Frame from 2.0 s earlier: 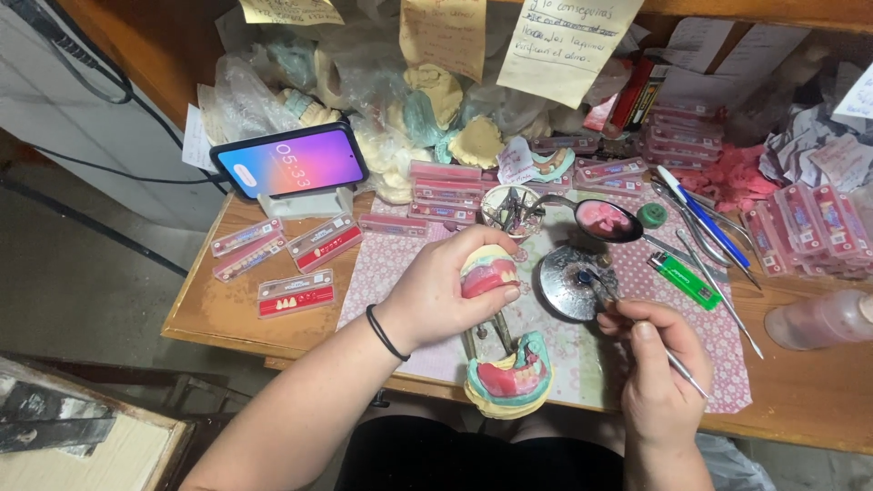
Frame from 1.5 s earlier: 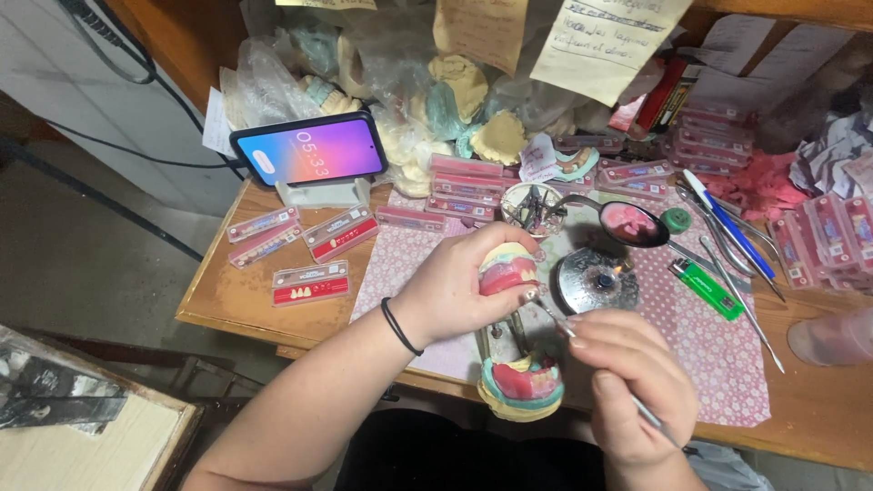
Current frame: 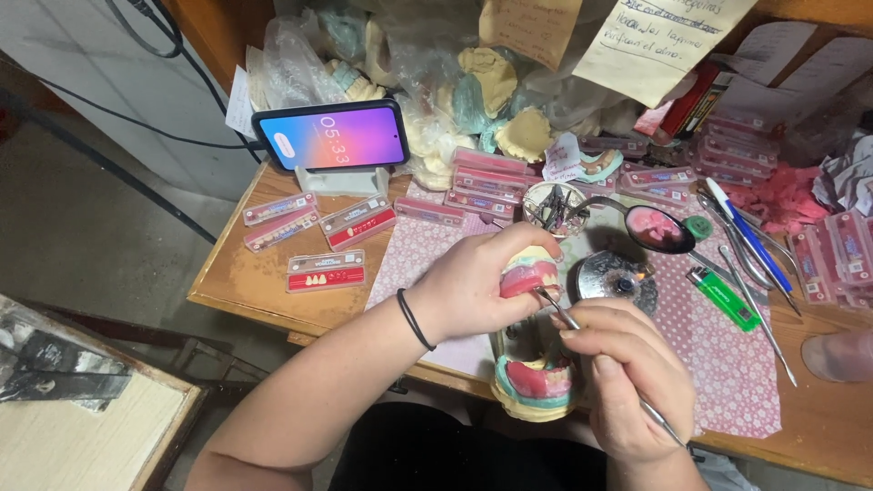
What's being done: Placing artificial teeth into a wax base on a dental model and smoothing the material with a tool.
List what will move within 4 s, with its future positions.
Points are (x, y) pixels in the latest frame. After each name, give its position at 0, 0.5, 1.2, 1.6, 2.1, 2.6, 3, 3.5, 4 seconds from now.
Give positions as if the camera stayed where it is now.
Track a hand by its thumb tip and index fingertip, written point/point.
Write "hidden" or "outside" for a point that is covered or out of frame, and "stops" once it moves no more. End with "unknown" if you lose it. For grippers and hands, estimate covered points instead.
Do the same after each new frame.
double-ended metal wax carving tool: (612, 367) (605, 374) (608, 366) (593, 270) (587, 284) (553, 288) (536, 279) (674, 244) (777, 231)
left hand: (536, 298)/(555, 256) (536, 300)/(555, 257) (541, 297)/(556, 257) (556, 300)/(551, 259) (555, 297)/(554, 250) (542, 299)/(534, 264) (536, 296)/(534, 264) (551, 306)/(552, 266) (551, 316)/(567, 269)
right hand: (603, 358)/(572, 341) (592, 360)/(562, 343) (564, 334)/(548, 328) (550, 271)/(570, 300) (555, 291)/(576, 291) (539, 291)/(552, 291) (566, 293)/(528, 274) (613, 247)/(646, 217) (734, 233)/(765, 210)

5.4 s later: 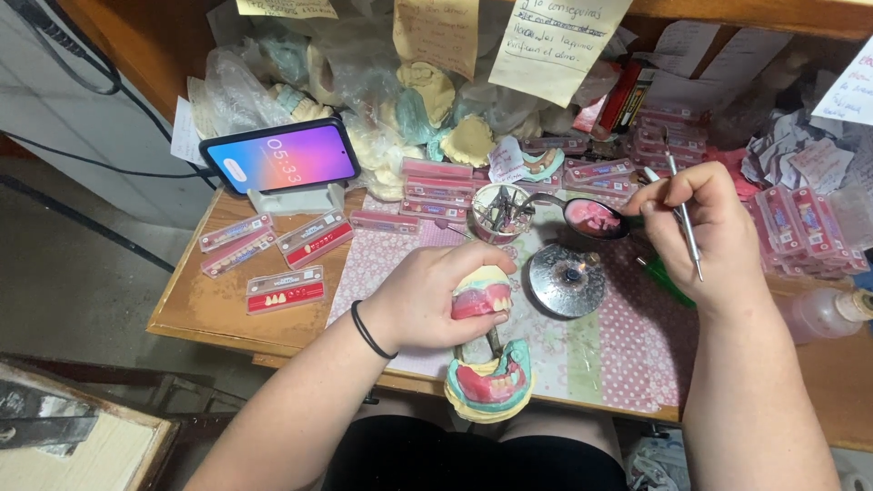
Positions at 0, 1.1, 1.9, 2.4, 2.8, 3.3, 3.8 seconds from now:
hinged articulator with upper and lower wax denture models: (488, 341) (489, 345) (489, 348) (488, 348) (488, 350) (478, 350) (458, 355)
double-ended metal wax carving tool: (683, 209) (668, 212) (681, 207) (676, 214) (671, 221) (713, 216) (737, 213)
left hand: (498, 315)/(509, 270) (499, 320)/(510, 274) (502, 324)/(510, 274) (497, 325)/(511, 275) (504, 332)/(496, 268) (505, 336)/(511, 277) (497, 338)/(521, 290)
right hand: (650, 208)/(674, 202) (647, 222)/(654, 215) (629, 220)/(670, 199) (634, 220)/(666, 208) (649, 221)/(652, 213) (675, 199)/(661, 172) (702, 194)/(698, 185)

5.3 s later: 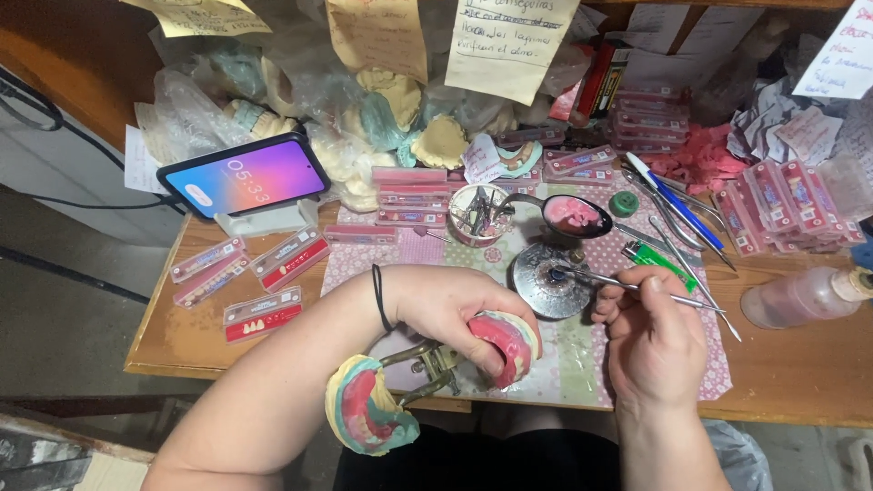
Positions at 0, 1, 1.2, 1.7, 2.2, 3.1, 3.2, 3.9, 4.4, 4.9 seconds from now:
double-ended metal wax carving tool: (636, 288) (638, 290) (638, 289) (638, 290) (639, 291) (600, 355) (599, 356) (593, 363) (586, 362) (581, 359)
left hand: (499, 373)/(536, 350) (494, 379)/(535, 355) (495, 378)/(534, 356) (494, 378)/(535, 354) (492, 380)/(536, 356) (489, 387)/(532, 365) (488, 384)/(535, 362) (487, 383)/(535, 360) (487, 387)/(534, 368) (485, 392)/(529, 374)
right hand: (651, 279)/(627, 278) (649, 279)/(627, 281) (651, 280)/(627, 280) (652, 282)/(630, 282) (653, 282)/(631, 284) (620, 345)/(586, 352) (617, 346)/(584, 352) (608, 357)/(578, 364) (604, 358)/(571, 365) (597, 356)/(567, 363)

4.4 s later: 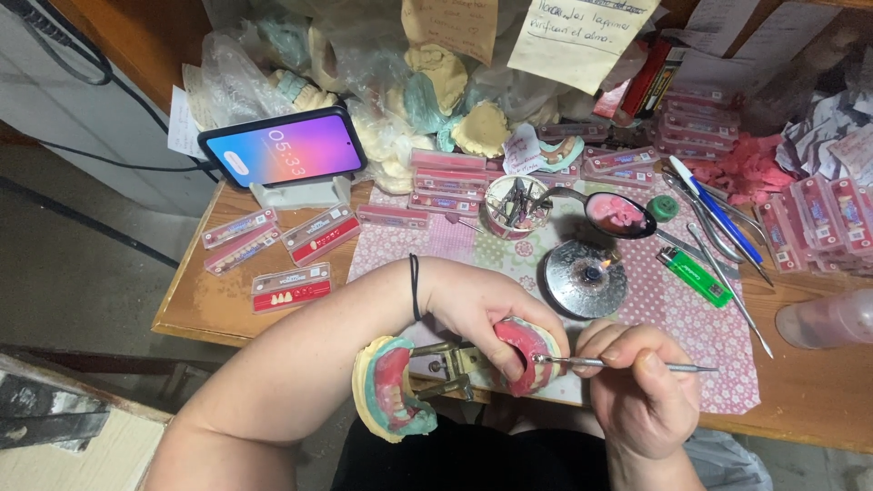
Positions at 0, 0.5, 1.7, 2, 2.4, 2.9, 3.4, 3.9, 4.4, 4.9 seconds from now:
double-ended metal wax carving tool: (626, 363) (621, 359) (610, 347) (609, 341) (624, 362) (626, 371) (626, 373) (626, 370) (626, 376) (620, 364)
left hand: (517, 379)/(565, 365) (516, 384)/(560, 370) (513, 385)/(553, 373) (515, 387)/(551, 375) (512, 386)/(561, 373) stops
right hand: (646, 361)/(609, 365) (639, 358)/(605, 362) (631, 343)/(601, 346) (628, 335)/(601, 340) (651, 357)/(615, 364) (648, 370)/(617, 373) (649, 375)/(614, 373) (651, 368)/(615, 371) (652, 379)/(615, 376) (645, 360)/(613, 366)

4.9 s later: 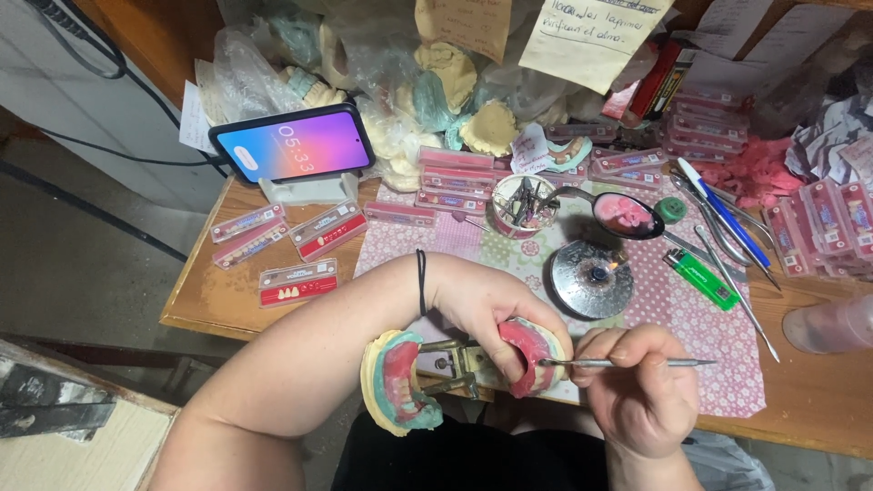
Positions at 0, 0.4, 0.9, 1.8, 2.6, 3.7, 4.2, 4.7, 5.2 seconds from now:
hinged articulator with upper and lower wax denture models: (464, 361) (465, 362) (464, 362) (464, 360) (463, 369) (462, 368) (459, 323) (453, 297) (438, 288)
double-ended metal wax carving tool: (626, 361) (622, 355) (632, 352) (629, 353) (758, 277) (786, 303) (702, 335) (676, 345) (676, 345)
left hand: (517, 383)/(568, 369) (518, 384)/(561, 372) (516, 384)/(559, 373) (515, 380)/(564, 369) (516, 384)/(564, 376) (509, 375)/(563, 360) (504, 314)/(547, 286) (488, 270)/(514, 224) (466, 261)/(479, 208)
right hand: (651, 357)/(619, 363) (642, 355)/(613, 354) (659, 351)/(628, 350) (657, 350)/(621, 351) (739, 258)/(718, 255) (788, 306)/(755, 289) (685, 324)/(686, 311) (646, 340)/(652, 337) (503, 433)/(528, 414)

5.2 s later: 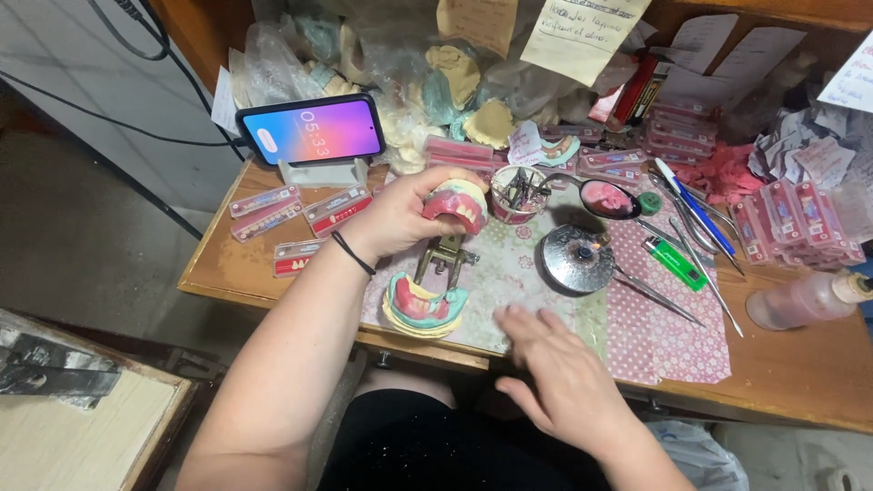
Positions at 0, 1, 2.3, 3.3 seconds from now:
hinged articulator with upper and lower wax denture models: (442, 255) (440, 267) (446, 290) (459, 279)
left hand: (467, 231)/(480, 184) (460, 237)/(457, 190) (436, 283)/(473, 248) (460, 336)/(476, 254)
right hand: (497, 385)/(520, 368) (441, 352)/(490, 243) (455, 346)/(493, 247) (464, 316)/(491, 240)

